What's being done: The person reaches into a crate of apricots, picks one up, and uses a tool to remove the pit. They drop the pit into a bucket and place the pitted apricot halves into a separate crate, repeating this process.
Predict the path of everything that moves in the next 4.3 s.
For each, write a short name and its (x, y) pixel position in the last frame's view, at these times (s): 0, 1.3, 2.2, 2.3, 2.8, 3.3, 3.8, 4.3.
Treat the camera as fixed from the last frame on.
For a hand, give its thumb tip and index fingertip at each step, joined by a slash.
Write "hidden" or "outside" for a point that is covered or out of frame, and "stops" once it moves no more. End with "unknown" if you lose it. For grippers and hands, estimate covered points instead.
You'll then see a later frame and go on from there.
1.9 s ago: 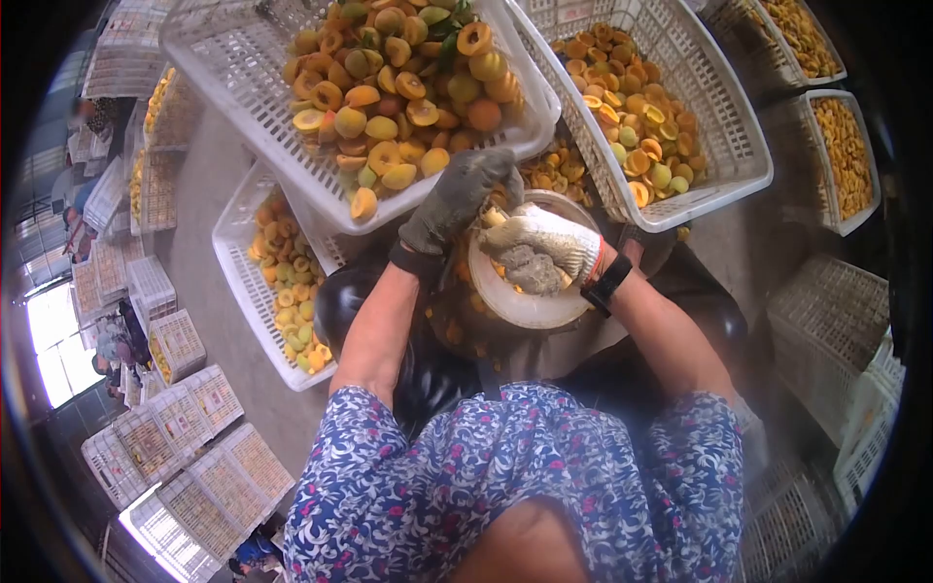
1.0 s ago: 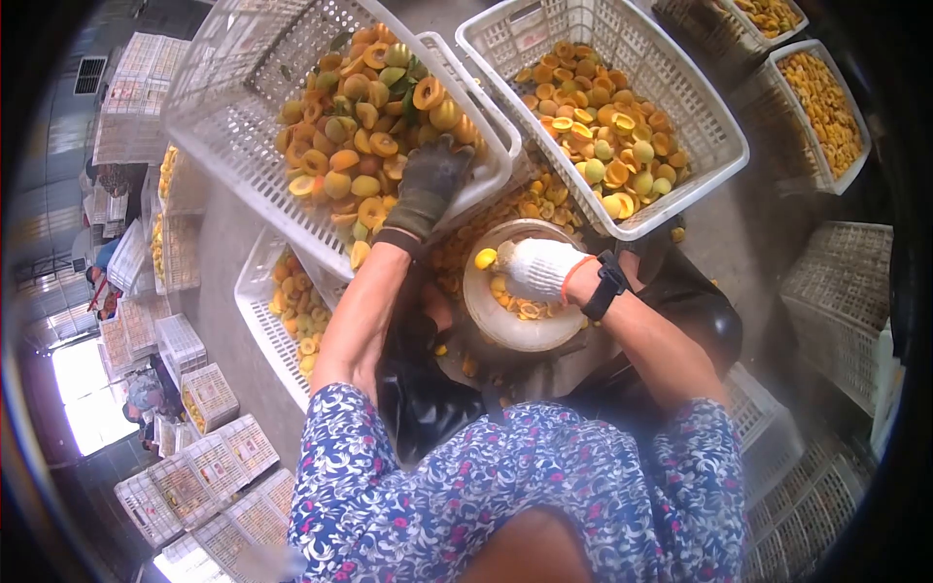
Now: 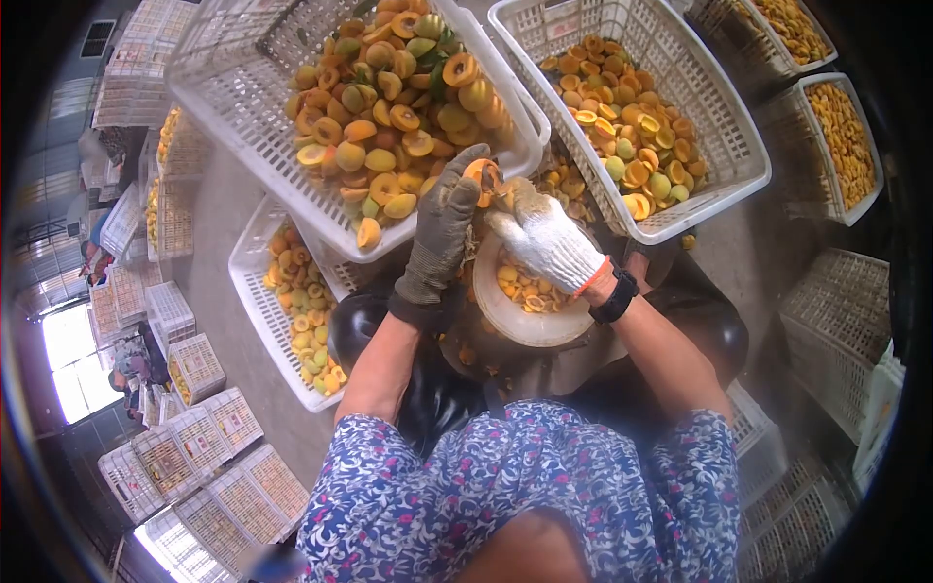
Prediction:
metal pitting tool: (497, 192) hidden (496, 178) (495, 179) (493, 199) (493, 198) (498, 209) (478, 235)
apricot half: (481, 179) (493, 138) hidden hidden hidden hidden hidden hidden
apricot half: hidden hidden (476, 170) (480, 173) (481, 184) (481, 186) (488, 195) (469, 209)
left hand: (471, 180)/(484, 155) (432, 120)/(456, 113) (495, 182)/(476, 139) (484, 171)/(478, 140) (456, 173)/(484, 159) (463, 174)/(485, 161) (464, 158)/(500, 174) (458, 180)/(490, 207)
right hand: (512, 232)/(499, 217) (529, 285)/(533, 281) (507, 223)/(504, 210) (507, 224)/(504, 210) (502, 237)/(497, 224) (503, 237)/(496, 223) (497, 233)/(501, 231) (493, 280)/(498, 288)

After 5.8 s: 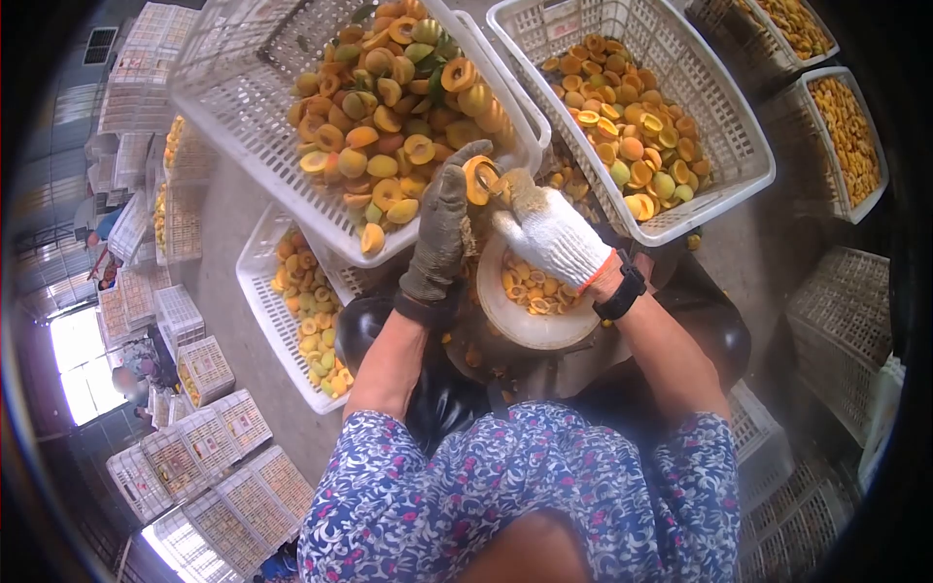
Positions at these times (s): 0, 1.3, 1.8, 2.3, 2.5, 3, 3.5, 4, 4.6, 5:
metal pitting tool: (494, 184) (481, 259) (496, 224) (511, 189) (516, 176) (501, 181) (503, 209) (509, 222) (492, 247) (497, 230)
apricot half: (480, 179) (478, 230) (520, 74) hidden hidden hidden hidden hidden hidden hidden
apricot half: hidden hidden hidden hidden (478, 168) (480, 180) (493, 195) (501, 202) (496, 225) (452, 198)
left hand: (452, 165)/(483, 148) (470, 185)/(497, 229) (453, 115)/(449, 106) (477, 141)/(456, 119) (477, 165)/(475, 147) (440, 155)/(489, 149) (476, 180)/(500, 175) (481, 169)/(514, 186) (497, 184)/(517, 221) (422, 147)/(465, 158)
right hand: (508, 225)/(511, 214) (484, 281)/(482, 288) (540, 277)/(543, 268) (544, 236)/(547, 228) (536, 220)/(535, 206) (516, 229)/(515, 217) (506, 234)/(510, 225) (510, 245)/(516, 234) (503, 268)/(492, 271) (539, 291)/(546, 289)

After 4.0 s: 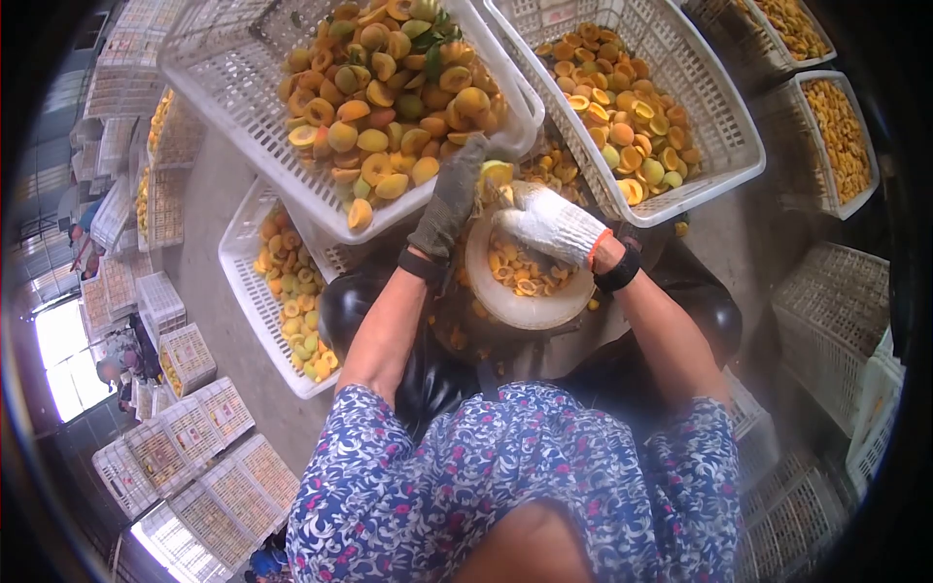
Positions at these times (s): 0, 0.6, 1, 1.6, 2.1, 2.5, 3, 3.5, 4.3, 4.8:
metal pitting tool: (503, 195) (487, 219) (493, 201) (501, 173) (509, 150) (510, 165) (485, 189) (488, 216) (496, 179) (501, 158)
apricot half: (496, 175) (491, 197) (446, 169) hidden hidden hidden hidden hidden hidden hidden
apricot half: hidden hidden hidden hidden (497, 140) (498, 147) (480, 176) (483, 196) hidden hidden
left hand: (477, 141)/(508, 161) (493, 155)/(512, 193) (418, 116)/(461, 130) (492, 106)/(483, 80) (488, 145)/(488, 117) (496, 157)/(488, 124) (458, 133)/(489, 157) (492, 162)/(503, 196) (431, 135)/(422, 126) (447, 128)/(446, 109)
right hand: (505, 218)/(509, 208) (498, 239)/(486, 244) (531, 267)/(537, 266) (535, 241)/(532, 235) (518, 194)/(517, 182) (512, 198)/(512, 194) (490, 220)/(496, 210) (487, 243)/(491, 253) (525, 242)/(522, 230) (512, 202)/(511, 183)

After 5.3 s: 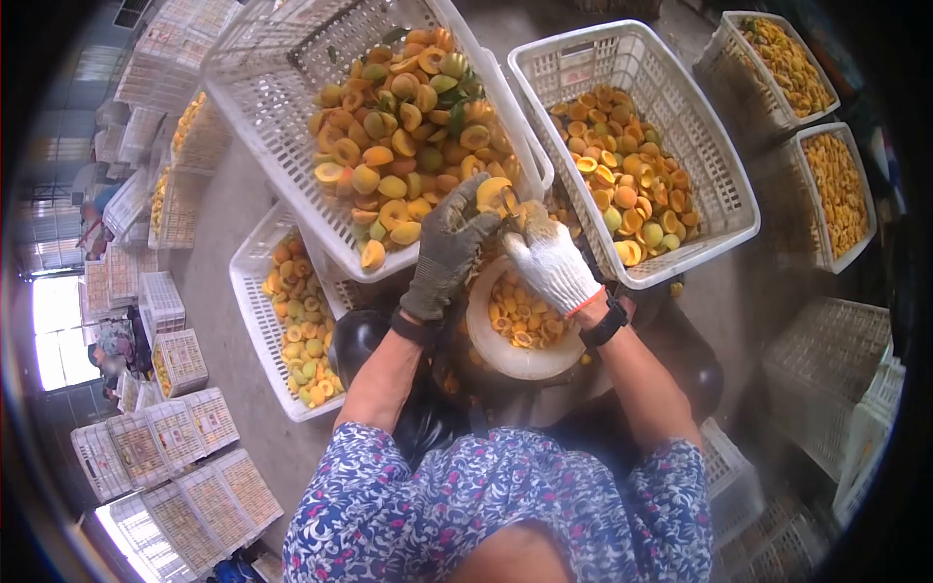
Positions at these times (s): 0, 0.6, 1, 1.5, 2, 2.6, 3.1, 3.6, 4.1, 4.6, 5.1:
metal pitting tool: (512, 206) (493, 230) (481, 255) hidden hidden (491, 230) (487, 233) (497, 251) (501, 235) (505, 220) (508, 206)
apricot half: (494, 197) (482, 222) (476, 239) (480, 218) hidden hidden hidden hidden hidden hidden hidden
apricot half: hidden hidden hidden hidden (496, 191) (481, 218) (476, 222) (488, 234) (536, 163) hidden hidden
left hand: (497, 213)/(489, 180) (463, 190)/(497, 197) (461, 195)/(489, 226) (472, 186)/(493, 199) (488, 197)/(487, 177) (456, 198)/(496, 191) (451, 199)/(487, 197) (489, 219)/(503, 222) (486, 175)/(491, 159) (477, 177)/(474, 164) (490, 210)/(486, 186)
right hand: (518, 253)/(515, 242) (500, 270)/(499, 262) (485, 277)/(489, 277) (527, 316)/(526, 312) (534, 250)/(534, 238) (495, 266)/(505, 251) (496, 273)/(496, 262) (500, 284)/(498, 284) (528, 319)/(526, 314) (532, 281)/(534, 274) (518, 254)/(509, 240)

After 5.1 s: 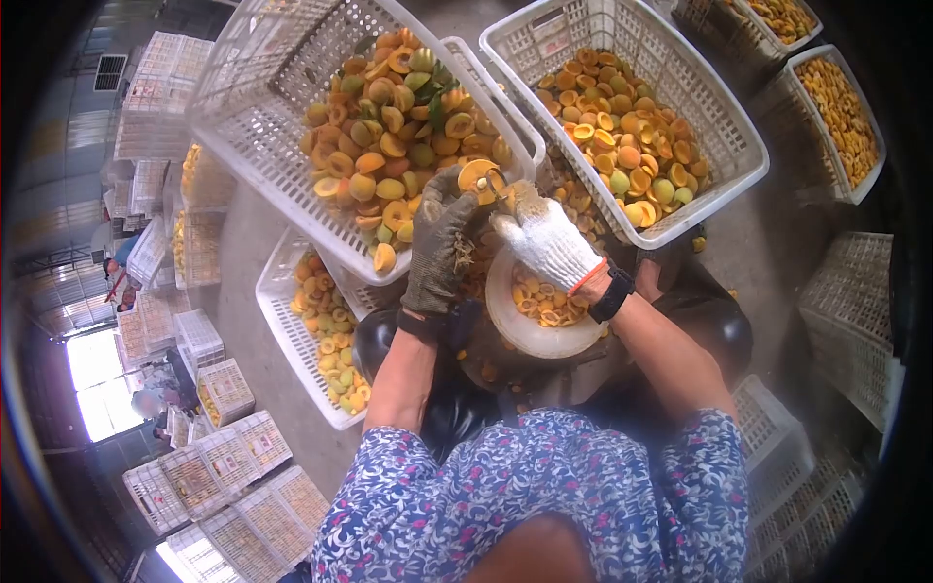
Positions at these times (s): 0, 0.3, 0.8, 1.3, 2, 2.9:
metal pitting tool: (497, 187) (500, 197) (483, 224) (474, 264) hidden (484, 210)
apricot half: (480, 181) (489, 183) (475, 210) (460, 240) hidden hidden
left hand: (474, 194)/(469, 171) (484, 198)/(475, 170) (451, 175)/(485, 188) (451, 198)/(469, 235) (477, 174)/(475, 155) (444, 184)/(468, 170)
right hand: (515, 233)/(504, 220) (507, 235)/(507, 227) (488, 253)/(491, 248) (476, 278)/(471, 285) (531, 292)/(532, 282) (507, 253)/(500, 242)

